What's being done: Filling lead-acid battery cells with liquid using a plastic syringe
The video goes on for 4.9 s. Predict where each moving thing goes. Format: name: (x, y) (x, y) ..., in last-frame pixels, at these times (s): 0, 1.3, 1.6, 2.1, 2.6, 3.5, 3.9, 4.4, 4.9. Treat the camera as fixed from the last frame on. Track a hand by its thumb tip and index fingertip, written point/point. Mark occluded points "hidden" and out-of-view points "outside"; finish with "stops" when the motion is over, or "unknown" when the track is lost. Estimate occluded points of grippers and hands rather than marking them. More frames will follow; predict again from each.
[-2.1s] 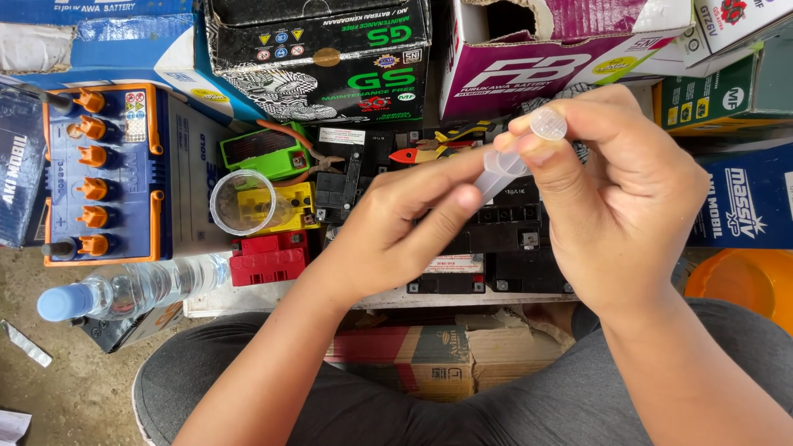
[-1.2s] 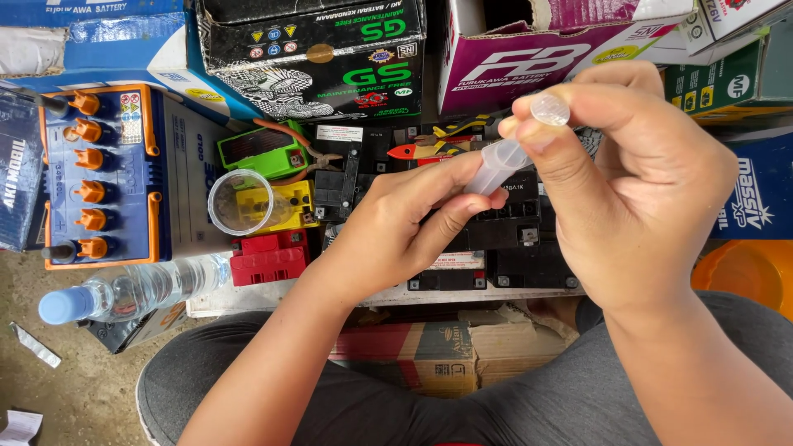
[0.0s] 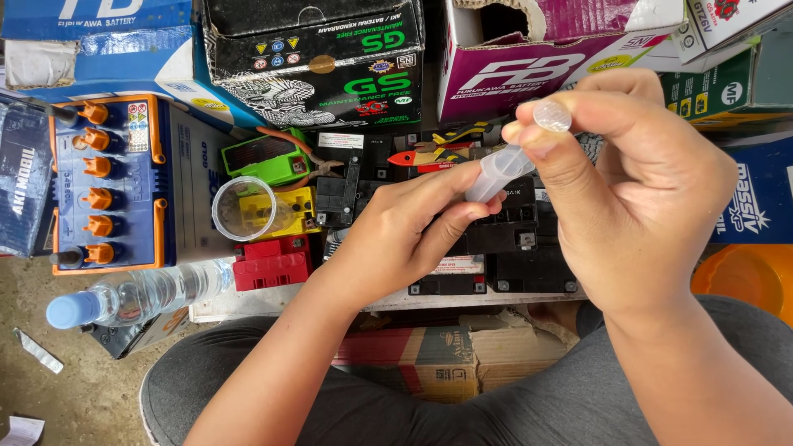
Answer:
left hand: (477, 217)/(485, 173) (478, 216)/(495, 172) (476, 214)/(493, 173) (461, 160)/(513, 126) (485, 161)/(525, 153) (484, 152)/(524, 159) (482, 156)/(520, 161) (490, 159)/(530, 166) (494, 163)/(528, 167)
right hand: (529, 120)/(534, 111) (554, 110)/(560, 100) (549, 108)/(557, 103) (551, 105)/(549, 101) (530, 122)/(532, 117) (524, 108)/(527, 110) (527, 110)/(532, 106) (545, 102)/(549, 94) (555, 96)/(557, 84)

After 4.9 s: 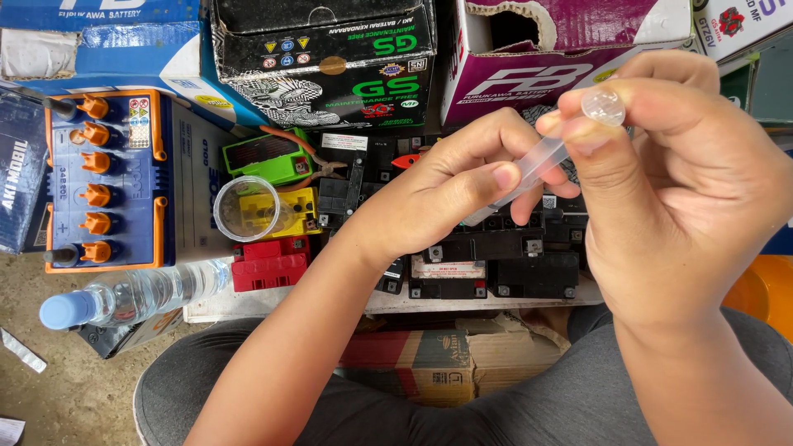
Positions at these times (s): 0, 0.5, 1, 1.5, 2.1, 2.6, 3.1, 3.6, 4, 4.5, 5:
clear plastic syringe with needle: (533, 165) (539, 163) (564, 158) (616, 146) (663, 201) outside outside outside outside outside outside
left hand: (517, 174)/(549, 178) (518, 177)/(552, 181) (533, 167)/(572, 173) (572, 158)/(629, 151) (649, 225)/(671, 106) outside outside outside outside outside outside
right hand: (581, 109)/(581, 97) (591, 107)/(588, 104) (636, 107)/(626, 100) (711, 109)/(680, 88) (623, 256)/(663, 167) outside outside (792, 385)/outside (741, 360)/(777, 344) (744, 351)/(769, 337) (738, 350)/(763, 335)

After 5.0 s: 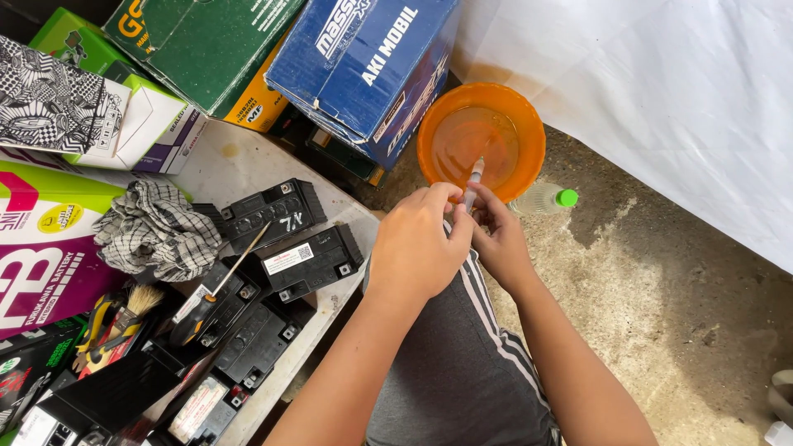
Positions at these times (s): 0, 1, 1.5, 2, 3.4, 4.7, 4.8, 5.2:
clear plastic syringe with needle: (473, 185) (472, 185) (471, 185) (467, 185) (464, 187) (456, 195) (462, 194) (428, 225)
left hand: (461, 210)/(457, 197) (464, 211)/(455, 201) (464, 210)/(454, 203) (464, 210)/(454, 203) (463, 208)/(455, 202) (432, 240)/(435, 221) (422, 254)/(429, 231) (363, 360)/(346, 317)
right hand: (462, 217)/(469, 183) (458, 215)/(466, 186) (457, 217)/(461, 187) (456, 217)/(458, 190) (450, 215)/(455, 191) (448, 219)/(462, 194) (454, 218)/(463, 196) (460, 244)/(464, 208)

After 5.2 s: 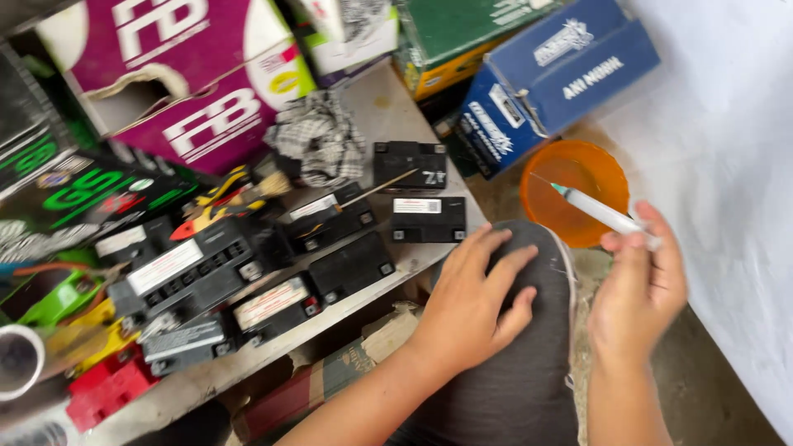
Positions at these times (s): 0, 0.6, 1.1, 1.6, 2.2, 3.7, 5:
clear plastic syringe with needle: (601, 213) (369, 234) (205, 211) (217, 210) (220, 208) (65, 255) (60, 268)
left hand: (527, 292)/(531, 251) (258, 428)/(283, 415) (24, 349)/(32, 335) (44, 345)/(50, 330) (54, 341)/(61, 328) (56, 292)/(74, 244) (97, 295)/(85, 250)
right hand: (634, 234)/(640, 211) (415, 207)/(395, 185) (194, 160)/(205, 155) (204, 162)/(216, 156) (210, 164)/(221, 156) (31, 227)/(48, 210) outside/(28, 241)

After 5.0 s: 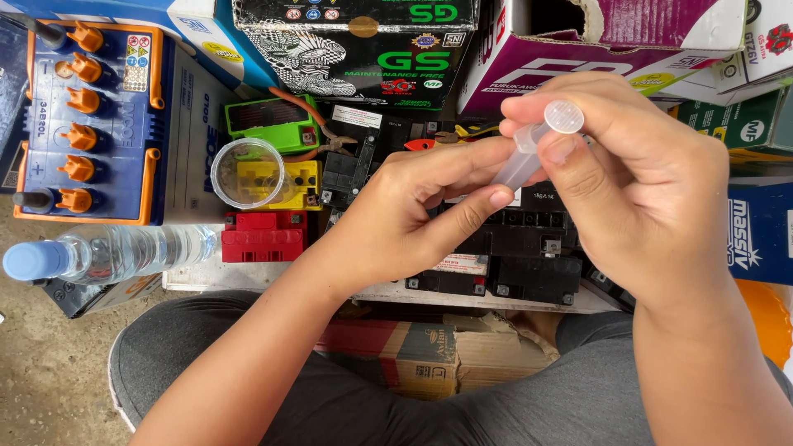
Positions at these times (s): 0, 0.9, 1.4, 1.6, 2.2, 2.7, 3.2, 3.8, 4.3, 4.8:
clear plastic syringe with needle: (523, 161) (521, 147) (521, 146) (522, 148) (527, 146) (529, 147) (535, 145) stops
left hand: (505, 201)/(527, 152) (511, 193)/(532, 147) (511, 193)/(531, 148) (512, 193)/(531, 143) (513, 197)/(533, 152) (513, 198)/(534, 151) (516, 199)/(536, 160) (514, 198)/(535, 157) (521, 186)/(543, 122) (524, 185)/(544, 153)
right hand: (553, 135)/(516, 115) (547, 102)/(519, 95) (546, 98)/(520, 87) (545, 98)/(522, 85) (556, 93)/(530, 85) (560, 89)/(538, 77) (569, 85)/(547, 72) (576, 77)/(538, 78) (568, 85)/(536, 79) (566, 86)/(547, 76)

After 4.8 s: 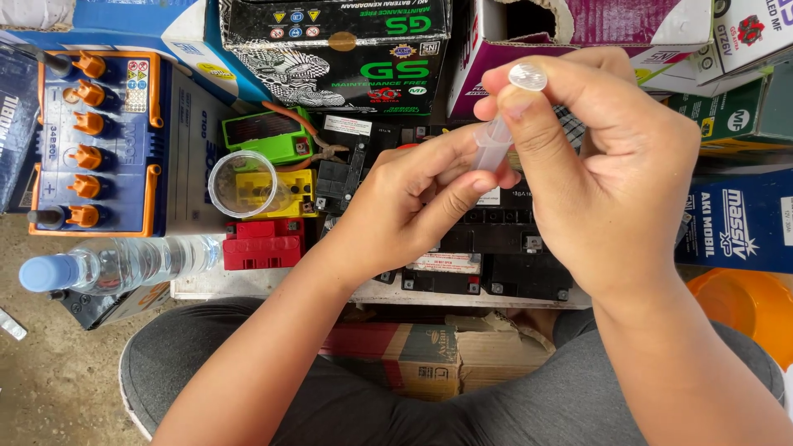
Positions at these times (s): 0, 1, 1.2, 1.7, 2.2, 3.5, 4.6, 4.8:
clear plastic syringe with needle: (496, 140) (500, 142) (502, 141) (503, 141) (508, 140) (511, 141) (569, 139) (591, 134)
left hand: (489, 183)/(509, 152) (491, 189)/(511, 159) (490, 190)/(514, 159) (491, 191)/(516, 154) (493, 189)/(516, 154) (494, 192)/(515, 145) (516, 200)/(539, 137) (494, 179)/(519, 115)
right hand: (513, 89)/(499, 81) (523, 81)/(510, 70) (525, 77)/(510, 69) (529, 72)/(510, 63) (539, 70)/(520, 62) (548, 68)/(529, 58) (688, 96)/(647, 90) (731, 77)/(687, 74)

